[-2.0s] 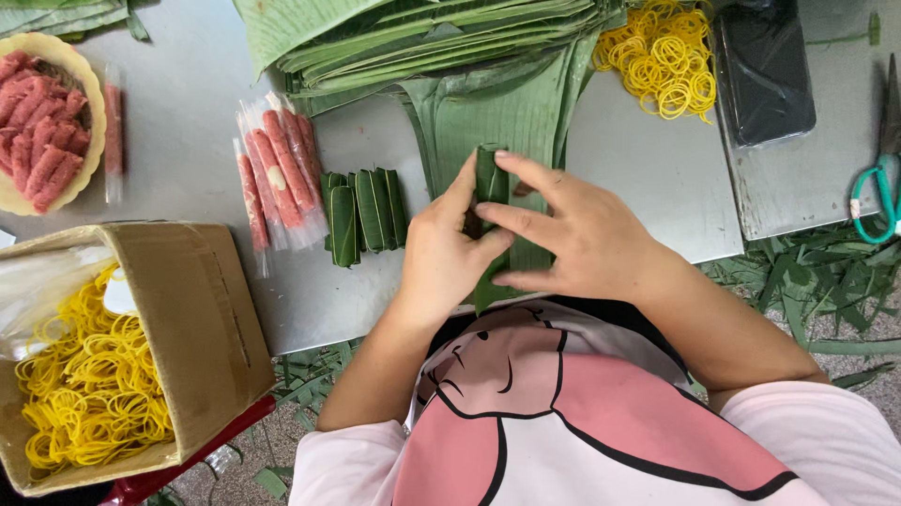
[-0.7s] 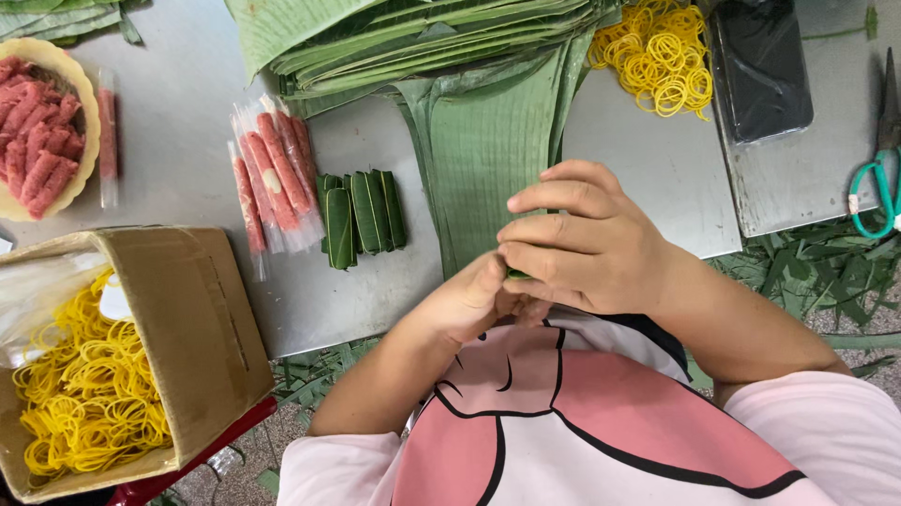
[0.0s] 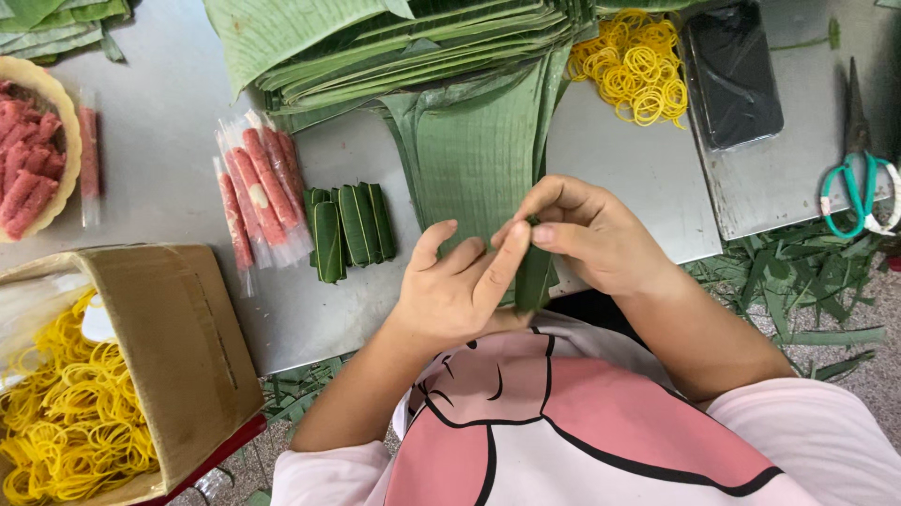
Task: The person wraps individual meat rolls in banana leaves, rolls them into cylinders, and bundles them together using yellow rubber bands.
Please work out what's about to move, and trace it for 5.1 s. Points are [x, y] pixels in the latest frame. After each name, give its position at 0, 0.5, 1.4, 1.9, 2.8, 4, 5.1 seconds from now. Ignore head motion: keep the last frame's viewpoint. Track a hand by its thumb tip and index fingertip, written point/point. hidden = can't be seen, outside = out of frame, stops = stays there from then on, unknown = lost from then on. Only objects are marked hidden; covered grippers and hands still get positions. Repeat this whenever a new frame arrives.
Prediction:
banana leaf roll: [532, 267] [498, 253] [461, 253] [470, 226] [462, 225] hidden [326, 234]
yellow rubber band: hidden hidden [504, 231] [466, 235] [452, 235] hidden hidden
banana leaf piece: hidden hidden hidden hidden hidden [409, 18] [492, 151]
left hand: [527, 291]/[516, 215] [512, 304]/[485, 200] [471, 328]/[470, 187] [477, 289]/[458, 175] [508, 276]/[423, 169] [353, 261]/[322, 189] [486, 246]/[502, 218]
right hand: [537, 229]/[521, 223] [594, 100]/[609, 87] [525, 208]/[519, 209] [495, 287]/[507, 276] [500, 284]/[470, 231] [424, 113]/[425, 97] [500, 178]/[507, 136]

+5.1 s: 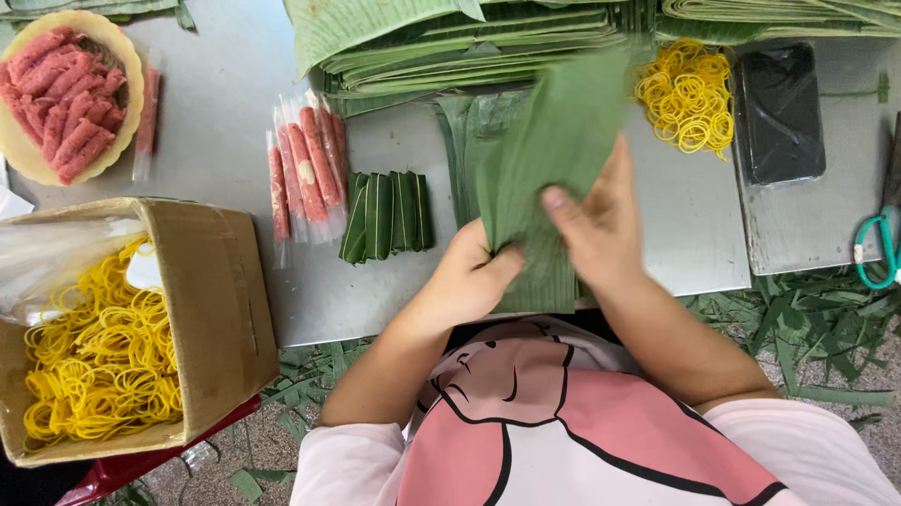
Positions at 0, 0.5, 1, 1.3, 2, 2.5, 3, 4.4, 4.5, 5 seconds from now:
banana leaf piece: [549, 155] [500, 257] [514, 250] [508, 214] [516, 216] [516, 216] [520, 211] [534, 250] hidden hidden
plastic-wrapped meat roll: [277, 194] [277, 194] [277, 194] [272, 157] [485, 242] [516, 238] hidden hidden hidden hidden
banana leaf wrapper: [486, 134] [486, 134] [486, 134] [486, 134] [486, 134] [486, 134] [486, 134] [486, 134] [521, 186] [526, 199]
left hand: [528, 246]/[547, 221] [501, 242]/[514, 219] [485, 258]/[475, 232] [276, 170]/[264, 174] [451, 235]/[471, 229] [486, 233]/[472, 243] [517, 239]/[514, 221] [526, 261]/[524, 242] [526, 249]/[524, 229] [517, 244]/[510, 222]
right hand: [556, 181]/[567, 141] [541, 292]/[527, 252] [543, 251]/[543, 232] [515, 255]/[494, 236] [536, 253]/[530, 250] [543, 242]/[559, 243] [534, 242]/[531, 221] [546, 262]/[540, 242] [541, 258]/[541, 238] [536, 246]/[535, 220]

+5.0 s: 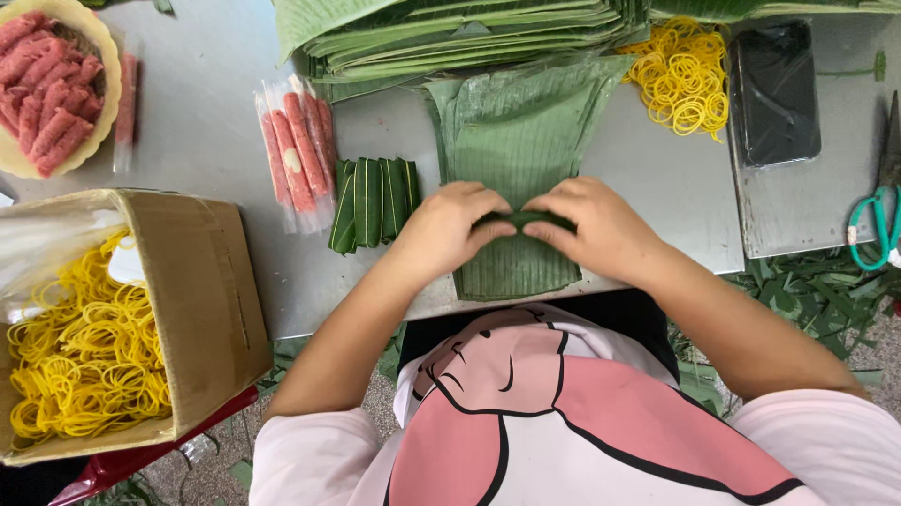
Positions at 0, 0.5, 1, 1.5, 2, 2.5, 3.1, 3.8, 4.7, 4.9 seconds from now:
banana leaf wrapper: [518, 190] [516, 193] [509, 172] [507, 155] [531, 238] [533, 243] [540, 288] [544, 296] [580, 263] [574, 257]
left hand: [510, 236]/[503, 213] [508, 212]/[504, 186] [501, 187]/[495, 159] [508, 178]/[494, 132] [515, 247]/[530, 202] [528, 292]/[514, 173] [506, 277]/[569, 246] [529, 305]/[553, 218] [573, 310]/[562, 202] [576, 305]/[549, 203]
right hand: [529, 238]/[529, 211] [525, 215]/[525, 184] [528, 192]/[518, 161] [531, 175]/[522, 125] [544, 295]/[521, 221] [537, 290]/[523, 206] [540, 294]/[530, 257] [548, 294]/[507, 269] [581, 215]/[555, 210] [616, 174]/[608, 161]

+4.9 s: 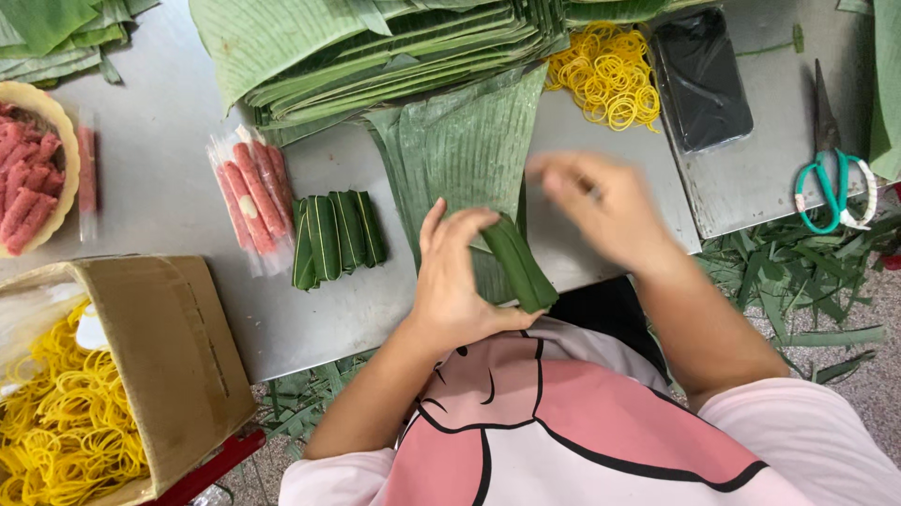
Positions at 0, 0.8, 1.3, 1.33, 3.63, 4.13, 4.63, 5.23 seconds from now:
banana leaf wrapper: [518, 263] [458, 254] [495, 262] [486, 252] [328, 246] stops
yellow rubber band: hidden [625, 115] [487, 211] [494, 238] hidden hidden hidden hidden
bunch of plastic-wrapped meat rolls: [253, 197] [253, 197] [253, 197] [253, 197] [253, 197] [216, 184] [190, 221] [190, 221]
banana leaf piece: hidden hidden hidden hidden hidden hidden [441, 21] [372, 131]
left hand: [538, 307]/[492, 212] [442, 319]/[450, 196] [494, 317]/[445, 209] [491, 303]/[437, 205] [262, 276]/[218, 222] [254, 214]/[168, 156] [278, 221]/[242, 172] [325, 226]/[326, 200]
right hand: [557, 175]/[550, 162] [592, 113]/[597, 110] [513, 213]/[504, 224] [512, 227]/[503, 236] unknown

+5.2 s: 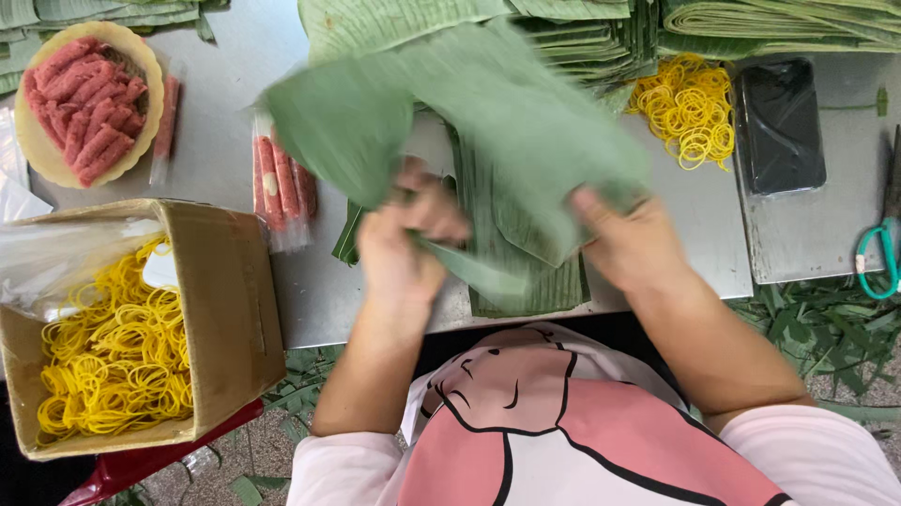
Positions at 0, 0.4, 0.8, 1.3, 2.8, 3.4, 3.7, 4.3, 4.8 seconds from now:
banana leaf piece: [465, 119] [487, 134] [495, 184] [480, 212] [544, 261] [535, 196] [634, 114] [540, 188] [540, 188]
torn banana leaf strip: hidden hidden [643, 217] [692, 267] hidden hidden hidden hidden hidden
plastic-wrapped meat roll with garlic slice: [269, 184] [269, 184] [269, 184] [269, 184] [269, 184] [273, 148] [267, 155] [515, 228] [529, 233]
left hand: [402, 203]/[411, 178] [456, 177]/[477, 152] [527, 229]/[536, 208] [454, 174]/[476, 166] [536, 275]/[540, 248] [288, 157]/[263, 166] [291, 159]/[266, 171] [493, 227]/[503, 210] [505, 234]/[489, 232]
right hand: [586, 201]/[583, 164] [540, 254]/[543, 210] [723, 146]/[589, 169] [583, 283]/[566, 267] [559, 259]/[548, 232] [535, 248]/[511, 226] [639, 178]/[646, 149] [559, 244]/[531, 234] [553, 236]/[576, 244]

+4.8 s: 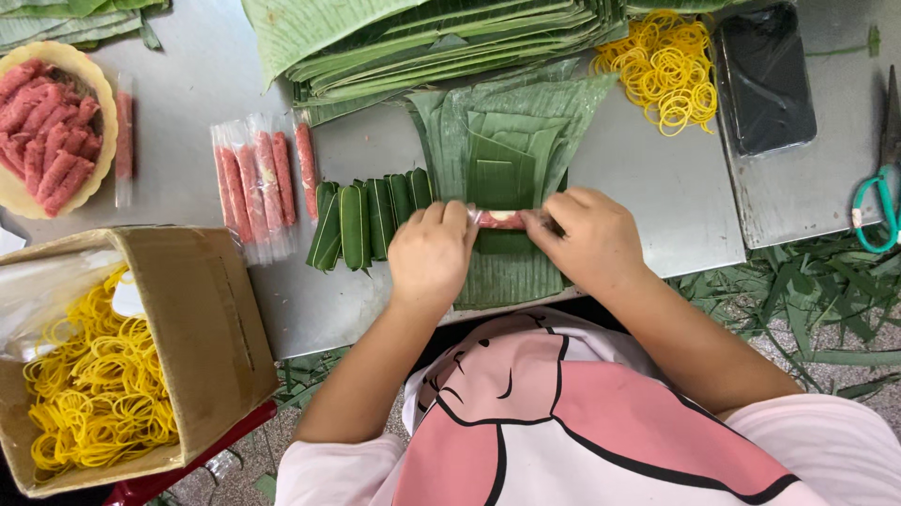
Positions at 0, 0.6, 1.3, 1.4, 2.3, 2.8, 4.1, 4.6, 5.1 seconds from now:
banana leaf piece: [504, 171] [509, 163] [501, 169] [499, 171] [526, 204] hidden hidden hidden hidden
banana leaf wrapper: [542, 107] [542, 107] [542, 107] [542, 107] [542, 107] [522, 166] [498, 226] [494, 241] hidden
left hand: [475, 221]/[459, 220] [499, 208]/[499, 189] [498, 246]/[499, 225] [497, 258]/[498, 234] [516, 222]/[516, 195] [513, 168]/[509, 153] [509, 246]/[507, 183] [514, 257]/[489, 176] [526, 285]/[508, 187]
right hand: [525, 219]/[550, 225] [520, 218]/[519, 195] [526, 209]/[516, 180] [525, 214]/[515, 183] [536, 220]/[534, 190] [530, 195]/[525, 164] [524, 216]/[504, 157] [512, 282]/[486, 212] [520, 280]/[498, 222]

